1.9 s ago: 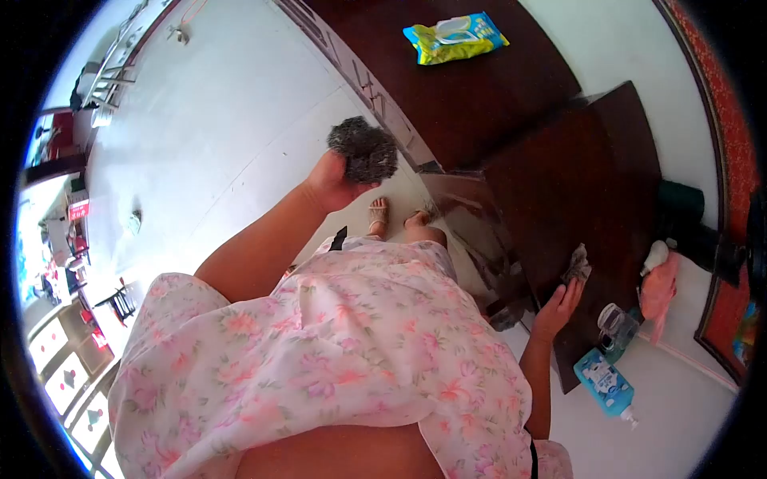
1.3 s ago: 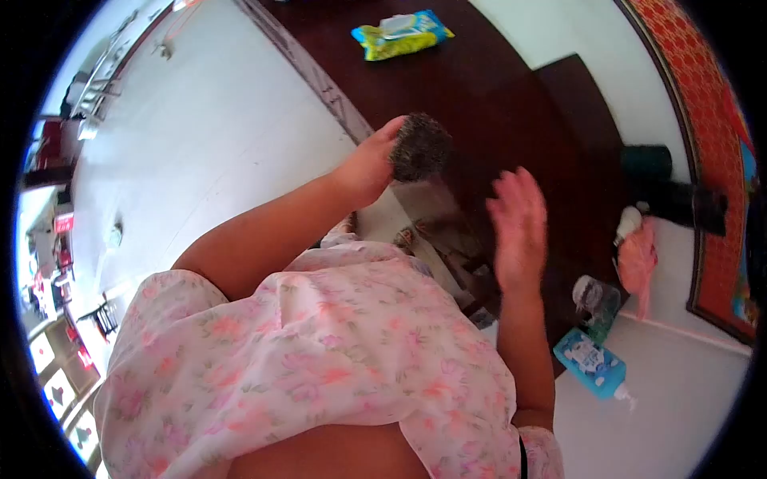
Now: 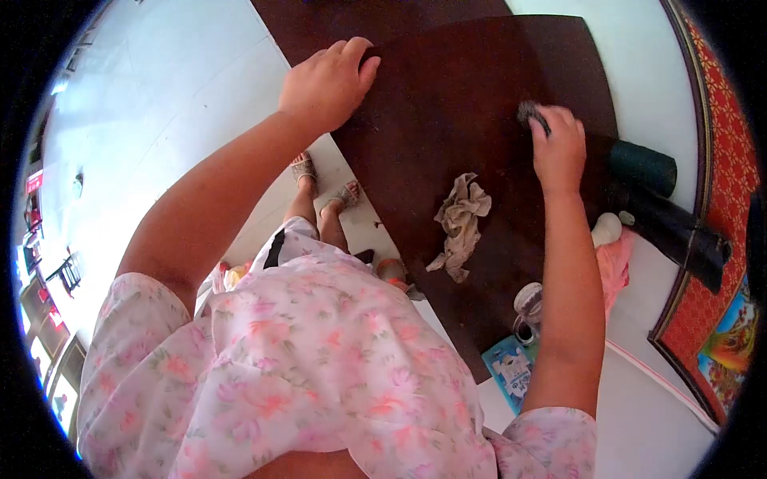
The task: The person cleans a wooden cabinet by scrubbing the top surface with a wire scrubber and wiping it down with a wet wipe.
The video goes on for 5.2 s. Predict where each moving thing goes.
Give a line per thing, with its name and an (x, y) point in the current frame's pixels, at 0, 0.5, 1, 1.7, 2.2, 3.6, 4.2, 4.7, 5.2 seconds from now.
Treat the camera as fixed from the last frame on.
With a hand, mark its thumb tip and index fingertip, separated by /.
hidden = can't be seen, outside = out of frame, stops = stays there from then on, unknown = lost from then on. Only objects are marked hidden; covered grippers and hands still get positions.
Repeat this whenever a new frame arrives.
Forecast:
steel wire scrubber: (531, 115) (536, 137) (535, 131) (551, 125) (533, 89) (456, 62) (418, 53) (423, 64) (358, 74)
left hand: (374, 61)/(364, 47) (375, 62)/(369, 45) (376, 63)/(369, 49) (375, 64)/(368, 48) (375, 63)/(372, 45) (372, 65)/(366, 46) (368, 64)/(364, 50) (228, 160)/(231, 164) (215, 206)/(220, 207)
right hand: (537, 125)/(540, 113) (541, 146)/(544, 136) (540, 138)/(540, 125) (552, 128)/(554, 120) (534, 92)/(537, 81) (465, 67)/(461, 54) (423, 61)/(423, 49) (434, 68)/(432, 56) (370, 82)/(363, 65)

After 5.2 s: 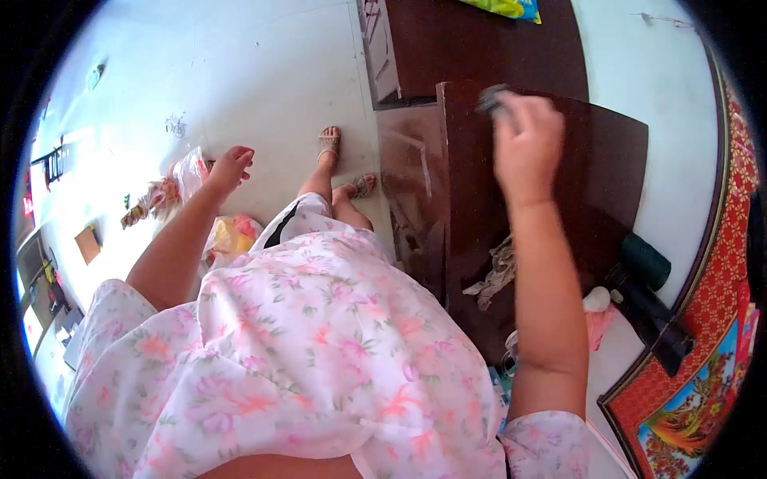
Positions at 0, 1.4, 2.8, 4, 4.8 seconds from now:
steel wire scrubber: (494, 103) (457, 119) (494, 120) (469, 205) (468, 164)
left hand: (250, 149)/(252, 152) (260, 166)/(260, 169) (259, 168)/(258, 170) (261, 167)/(262, 170) (275, 169)/(272, 170)
right hand: (500, 115)/(503, 99) (464, 133)/(462, 112) (499, 127)/(503, 112) (476, 214)/(475, 197) (477, 175)/(478, 157)

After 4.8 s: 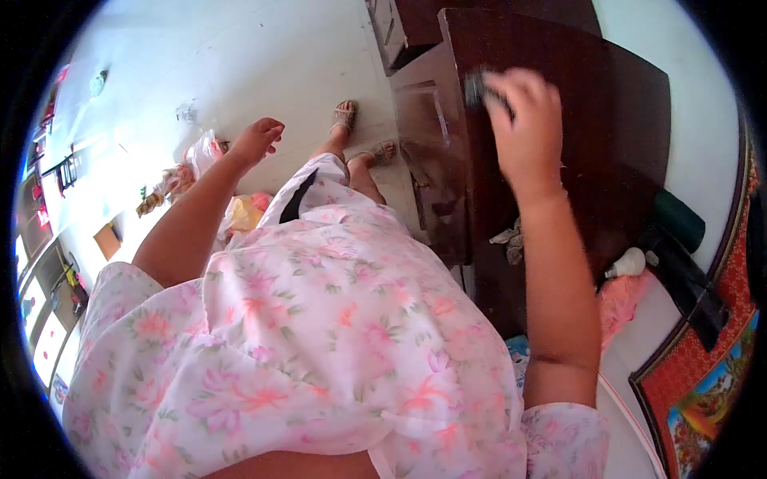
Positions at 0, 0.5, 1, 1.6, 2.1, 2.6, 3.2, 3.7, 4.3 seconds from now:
steel wire scrubber: (481, 89) (511, 129) (504, 119) (503, 191) (491, 208) (492, 150) (535, 161) (516, 170) (526, 192)
left hand: (281, 129)/(280, 131) (282, 124)/(282, 126) (255, 147)/(258, 147) (236, 140)/(240, 141) (229, 136)/(233, 139) (237, 136)/(241, 136) (233, 154)/(238, 152) (253, 119)/(259, 116) (519, 8)/outside
right hand: (493, 100)/(491, 81) (516, 137)/(521, 122) (512, 129)/(516, 115) (507, 194)/(513, 179) (491, 216)/(495, 199) (496, 160)/(500, 142) (537, 168)/(543, 156) (518, 181)/(524, 169) (530, 197)/(537, 183)

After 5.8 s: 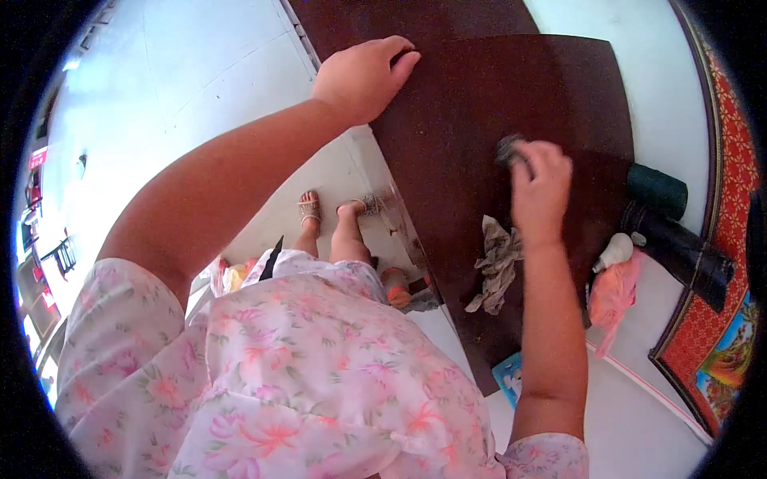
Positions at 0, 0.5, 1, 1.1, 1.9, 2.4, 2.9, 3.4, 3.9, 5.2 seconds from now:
steel wire scrubber: (512, 151) (515, 123) (575, 91) (506, 88) (502, 199) (480, 245) (474, 166) (478, 296) (485, 238) (503, 250)
right hand: (514, 164)/(517, 147) (522, 133)/(522, 117) (565, 90)/(567, 84) (513, 95)/(512, 84) (509, 214)/(511, 195) (487, 254)/(488, 238) (485, 173)/(485, 157) (480, 307)/(483, 291) (484, 252)/(490, 235) (505, 260)/(511, 249)

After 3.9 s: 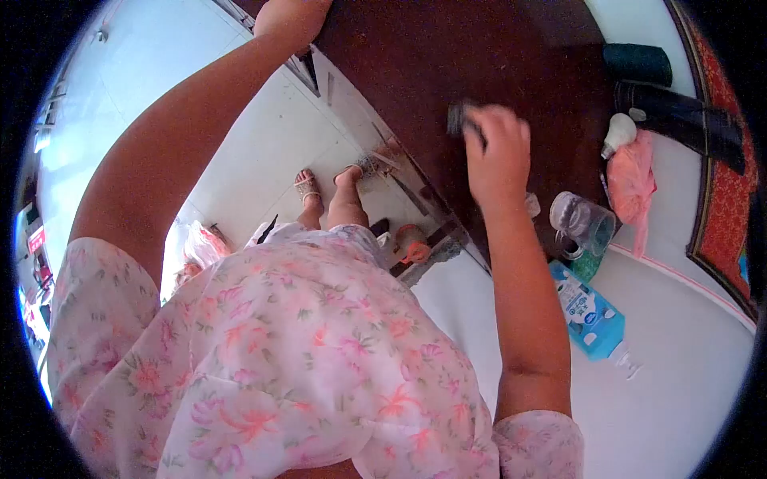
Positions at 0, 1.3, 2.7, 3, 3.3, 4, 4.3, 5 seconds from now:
steel wire scrubber: (463, 120) (491, 136) (480, 61) (488, 183) (536, 147) (482, 161) (465, 171) (517, 54)
right hand: (467, 135)/(467, 114) (496, 145)/(499, 131) (485, 70)/(489, 59) (487, 203)/(496, 180) (538, 153)/(544, 143) (491, 175)/(495, 157) (471, 185)/(475, 167) (507, 66)/(512, 57)

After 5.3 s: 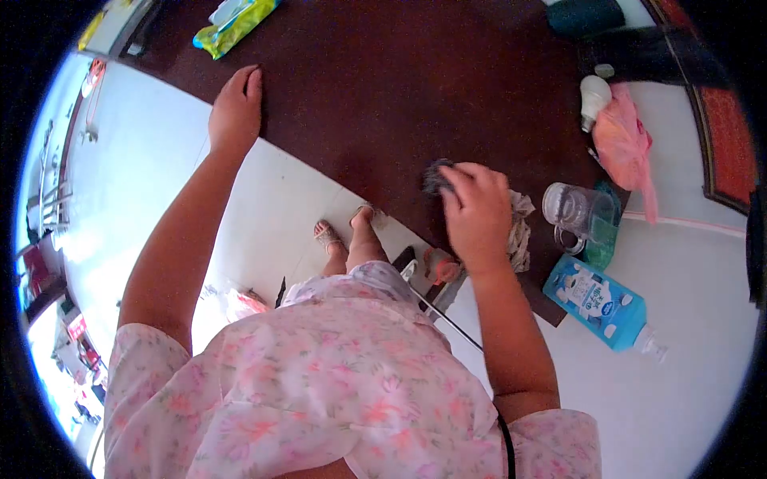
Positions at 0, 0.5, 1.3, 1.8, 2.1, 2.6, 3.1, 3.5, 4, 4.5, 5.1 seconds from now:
steel wire scrubber: (439, 178) (539, 269) (515, 297) (519, 290) (521, 289) (516, 278) (520, 228) (573, 156) (570, 163) (559, 155) (598, 164)
crumpled dirty wet wipe: (519, 229) (500, 221) (503, 151) stops
clear glass mug: (579, 212) (579, 212) (579, 212) (590, 215) (588, 214) (591, 208) (554, 76) (534, 51) stops
left hand: (257, 73)/(253, 68) (501, 265)/(520, 264) (576, 236)/(622, 204) (585, 226)/(625, 192) (550, 259)/(570, 246) (582, 240)/(570, 243) (533, 75)/(526, 90) (521, 45)/(517, 57) (425, 41)/(433, 22) (423, 37)/(432, 18) unknown
right hand: (447, 193)/(447, 169) (536, 282)/(547, 261) (503, 307)/(522, 291) (509, 295)/(528, 282) (512, 300)/(529, 289) (509, 288)/(525, 278) (510, 238)/(522, 226) (571, 159)/(578, 155) (569, 166)/(576, 165) (558, 161)/(565, 159) (594, 162)/(602, 167)

